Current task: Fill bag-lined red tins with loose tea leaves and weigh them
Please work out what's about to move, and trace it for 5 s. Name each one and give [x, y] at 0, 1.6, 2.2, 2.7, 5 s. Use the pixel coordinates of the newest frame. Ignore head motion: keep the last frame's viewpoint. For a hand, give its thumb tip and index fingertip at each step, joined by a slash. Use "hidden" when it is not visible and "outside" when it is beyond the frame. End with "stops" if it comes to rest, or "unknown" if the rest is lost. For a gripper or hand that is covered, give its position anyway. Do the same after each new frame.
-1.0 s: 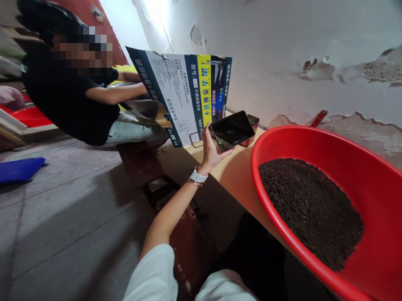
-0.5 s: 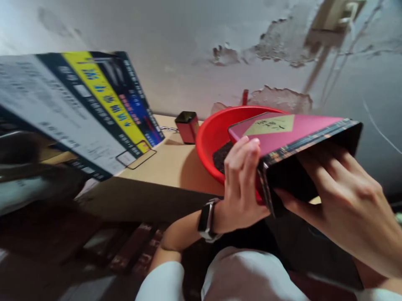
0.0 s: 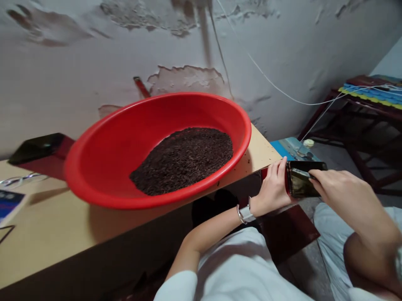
red tea tin: [300, 179] hidden [268, 145] [271, 147] [267, 149]
thin plastic liner bag: [301, 174] [261, 146] [265, 131] [270, 132] [267, 140]
right hand: [320, 181]/[313, 183] [264, 133]/[264, 136] [275, 119]/[276, 121] [283, 130]/[277, 131] [273, 129]/[274, 134]

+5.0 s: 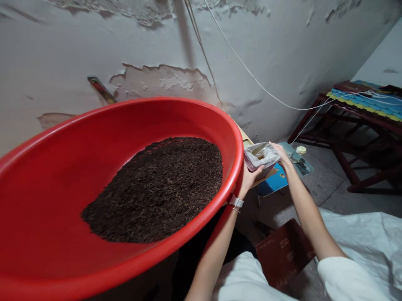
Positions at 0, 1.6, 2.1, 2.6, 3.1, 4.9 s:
red tea tin: [261, 165] [149, 110] [82, 143] [118, 148] [132, 151] [151, 152]
thin plastic liner bag: [261, 155] [149, 77] [69, 124] [110, 136] [128, 142] [156, 139]
red plastic basin of tea leaves: [122, 196] hidden [151, 186] stops
left hand: [263, 167]/[246, 151] [180, 159]/outside [101, 152]/[23, 133] [119, 163]/[71, 139] [129, 169]/[97, 137] [155, 170]/[121, 128]

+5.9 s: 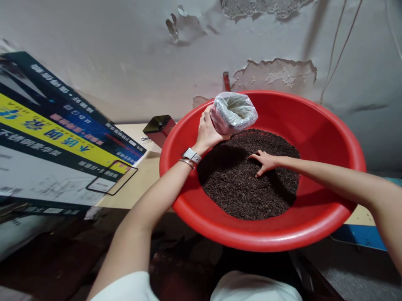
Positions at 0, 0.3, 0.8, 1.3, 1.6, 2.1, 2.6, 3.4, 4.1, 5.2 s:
red tea tin: [232, 122] [232, 122] [247, 133] [248, 134] [229, 123] [234, 125] [241, 133] [251, 137] [220, 117] [232, 119]
thin plastic liner bag: [234, 111] [233, 111] [249, 124] [250, 125] [230, 109] [235, 113] [244, 122] [253, 128] [217, 101] [233, 109]
left hand: [230, 137]/[213, 105] [230, 136]/[213, 107] [240, 146]/[232, 117] [242, 146]/[233, 117] [229, 133]/[211, 107] [231, 135]/[216, 109] [237, 144]/[226, 117] [245, 149]/[236, 120] [224, 122]/[199, 108] [232, 132]/[214, 105]
right hand: [256, 179]/[248, 157] [255, 165]/[249, 157] [269, 112]/[268, 105] [273, 97]/[270, 102] [256, 158]/[264, 160] [248, 168]/[249, 159] [267, 120]/[268, 117] [282, 83]/[267, 102] [236, 162]/[236, 150] [248, 157]/[248, 151]

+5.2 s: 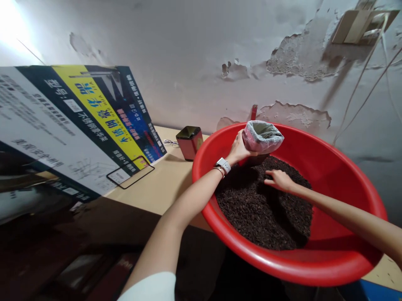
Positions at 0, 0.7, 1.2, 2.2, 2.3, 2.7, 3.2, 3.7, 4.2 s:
red tea tin: [259, 144] [273, 160] [255, 147] [261, 151] [263, 153] [275, 166] [257, 149] stops
thin plastic liner bag: [263, 136] [277, 155] [258, 138] [264, 144] [266, 146] [277, 160] [260, 142] stops
left hand: [257, 155]/[246, 130] [271, 173]/[266, 146] [254, 156]/[244, 133] [257, 161]/[249, 137] [259, 163]/[251, 139] [270, 176]/[266, 149] [255, 160]/[246, 137] stops
right hand: [264, 181]/[264, 175] [283, 141]/[277, 145] [278, 160]/[279, 159] [273, 173]/[272, 169] [278, 164]/[278, 162] [280, 149]/[278, 146] [283, 161]/[285, 162] [266, 196]/[268, 182] [267, 198]/[260, 185]

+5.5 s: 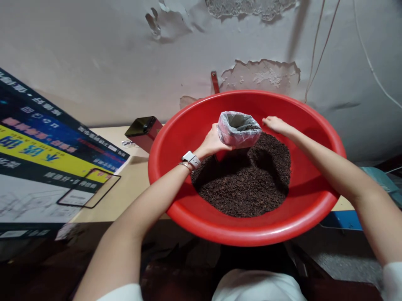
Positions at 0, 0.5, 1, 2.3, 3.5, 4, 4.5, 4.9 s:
red tea tin: [238, 137] [234, 136] [234, 137] [235, 139] [231, 145] stops
thin plastic liner bag: [239, 129] [235, 127] [234, 129] [235, 131] [231, 134] stops
left hand: [233, 148]/[224, 126] [230, 147]/[220, 125] [229, 149]/[219, 127] [231, 151]/[232, 124] [260, 189]/[259, 183] [248, 120]/[245, 114] [252, 188]/[254, 173] [255, 188]/[249, 170]
right hand: [260, 122]/[263, 127] [238, 180]/[233, 164] [240, 175]/[233, 171] [249, 121]/[249, 130] [247, 126]/[246, 133] unknown

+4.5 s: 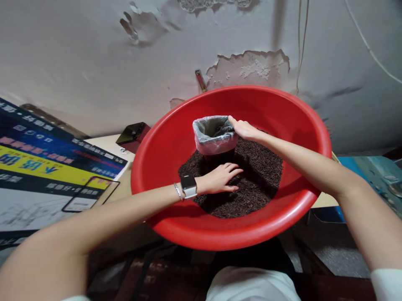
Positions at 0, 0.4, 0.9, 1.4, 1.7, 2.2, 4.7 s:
left hand: [239, 188]/[242, 172] [243, 188]/[239, 169] [236, 183]/[239, 174] [224, 130]/[222, 118] [242, 167]/[245, 154] [253, 193]/[255, 179] [243, 163]/[241, 160]

